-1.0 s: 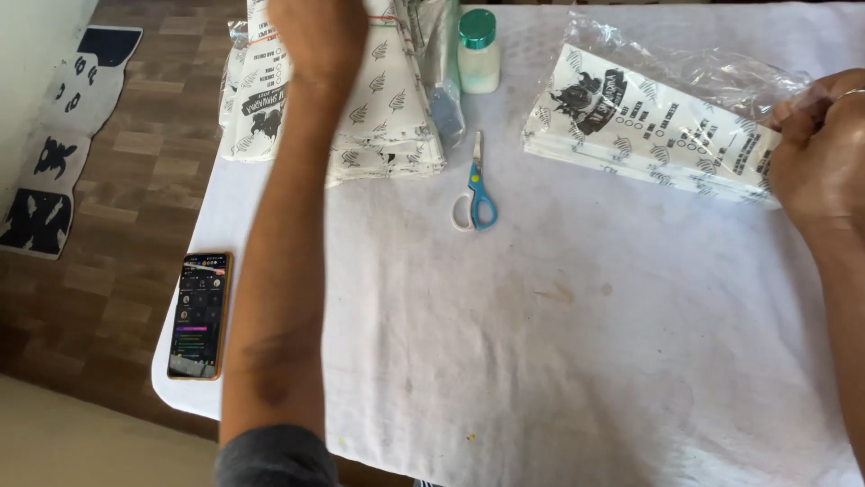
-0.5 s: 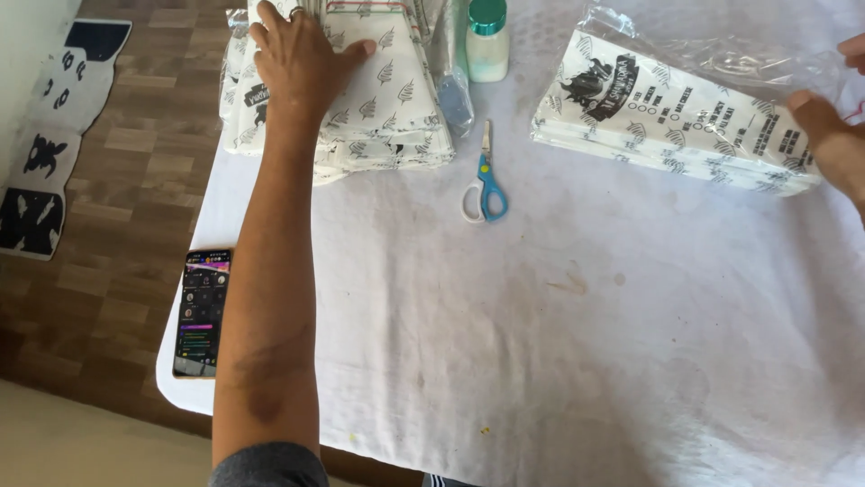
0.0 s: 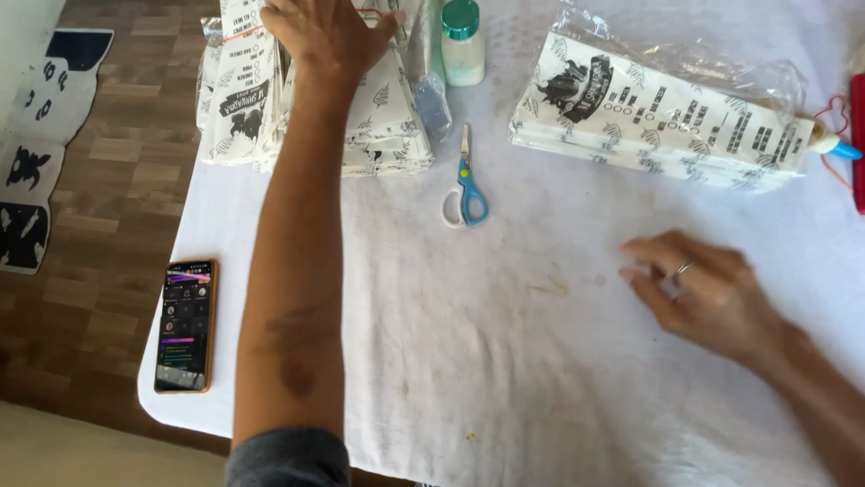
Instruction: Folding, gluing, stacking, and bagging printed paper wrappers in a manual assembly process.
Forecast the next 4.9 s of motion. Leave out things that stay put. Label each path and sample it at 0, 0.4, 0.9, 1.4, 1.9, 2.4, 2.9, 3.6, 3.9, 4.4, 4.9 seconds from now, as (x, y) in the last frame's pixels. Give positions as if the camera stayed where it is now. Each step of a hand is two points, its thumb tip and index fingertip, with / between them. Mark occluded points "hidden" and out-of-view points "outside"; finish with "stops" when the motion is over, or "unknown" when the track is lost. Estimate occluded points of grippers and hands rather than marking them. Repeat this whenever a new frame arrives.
stack of leaf-print paper wrappers: (362, 61) (375, 63) (364, 57) (348, 52) (379, 104) (628, 264) (620, 326) (534, 258) (512, 242) (487, 199) (639, 341)
red and green rubber bands: (368, 12) hidden hidden hidden hidden (637, 258) (619, 305) (639, 424) (655, 441) hidden hidden
left hand: (405, 18)/outside (388, 41)/(341, 9) (388, 27)/outside (390, 34)/outside (420, 55)/(365, 3) (671, 227)/(649, 201) (616, 229)/(591, 206) (515, 171)/(496, 146) (465, 146)/(449, 129) (410, 160)/(383, 146) (508, 236)/(499, 214)
right hand: (631, 263)/(630, 247) (622, 267)/(621, 256) (624, 265)/(621, 261) (624, 265)/(622, 261) (615, 275)/(616, 254) (636, 336)/(635, 262) (644, 303)/(641, 272) (708, 443)/(680, 460) (716, 462)/(689, 463) (662, 463)/outside outside

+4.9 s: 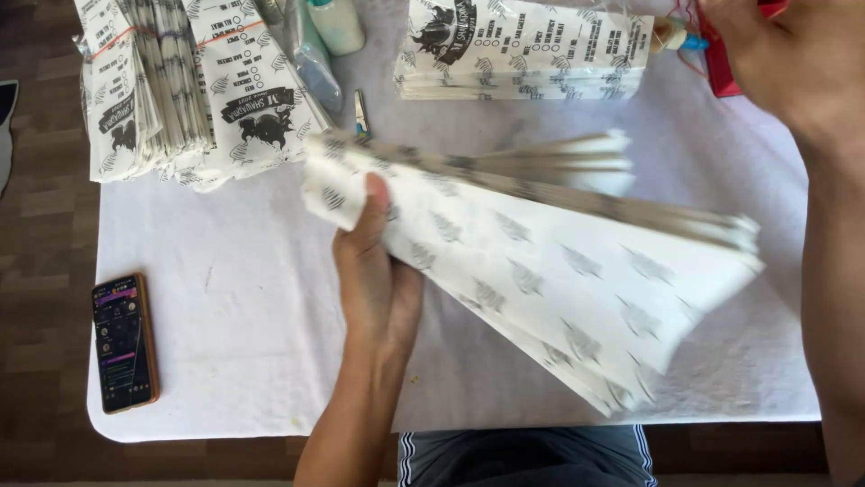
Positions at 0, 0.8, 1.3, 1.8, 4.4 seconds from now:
stack of leaf-print paper wrappers: (520, 250) (495, 256) (505, 281) (524, 212) (566, 164)
left hand: (381, 179)/(382, 164) (507, 306)/(465, 261) (500, 318)/(470, 280) (556, 301)/(531, 266) (535, 213)/(528, 167)
right hand: outside/(724, 40) (539, 315)/(532, 268) (525, 334)/(545, 286) (591, 220)/(543, 173) (622, 203)/(612, 172)

